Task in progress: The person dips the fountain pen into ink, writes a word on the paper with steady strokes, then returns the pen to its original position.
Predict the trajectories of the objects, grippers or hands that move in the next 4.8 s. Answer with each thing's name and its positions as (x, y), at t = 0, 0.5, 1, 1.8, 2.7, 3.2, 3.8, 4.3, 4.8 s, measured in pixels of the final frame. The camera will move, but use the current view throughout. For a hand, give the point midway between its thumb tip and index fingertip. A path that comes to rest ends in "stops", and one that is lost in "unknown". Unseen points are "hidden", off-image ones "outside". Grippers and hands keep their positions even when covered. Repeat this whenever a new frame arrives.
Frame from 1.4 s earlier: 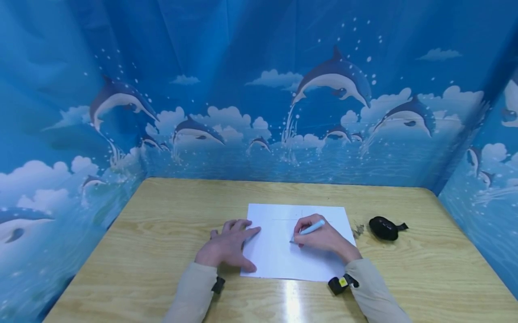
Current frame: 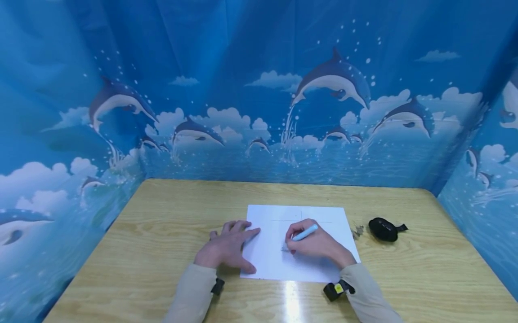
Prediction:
light blue pen: (302, 236) (323, 221) (320, 221) (319, 221) (322, 223) (323, 225) (325, 227) (328, 230) (330, 232)
right hand: (287, 244) (307, 220) (306, 221) (305, 221) (308, 225) (310, 228) (311, 232) (313, 233) (314, 236)

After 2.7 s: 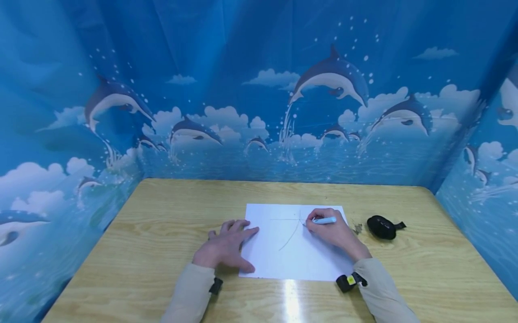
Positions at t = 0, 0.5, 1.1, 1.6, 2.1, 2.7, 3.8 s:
light blue pen: (321, 222) (322, 224) (324, 226) (327, 228) (328, 230) (332, 233) (337, 239)
right hand: (306, 224) (308, 227) (310, 230) (311, 232) (313, 235) (316, 239) (321, 248)

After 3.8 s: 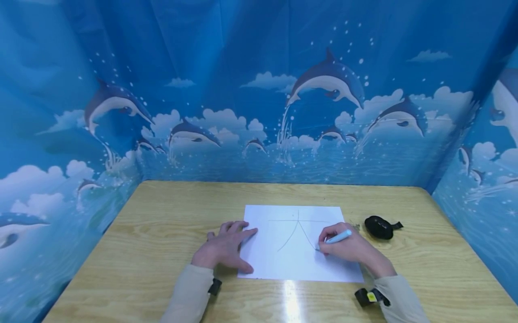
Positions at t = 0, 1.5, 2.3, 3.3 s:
light blue pen: (335, 240) (390, 224) (416, 232) (407, 238)
right hand: (319, 248) (379, 219) (406, 230) (407, 237)

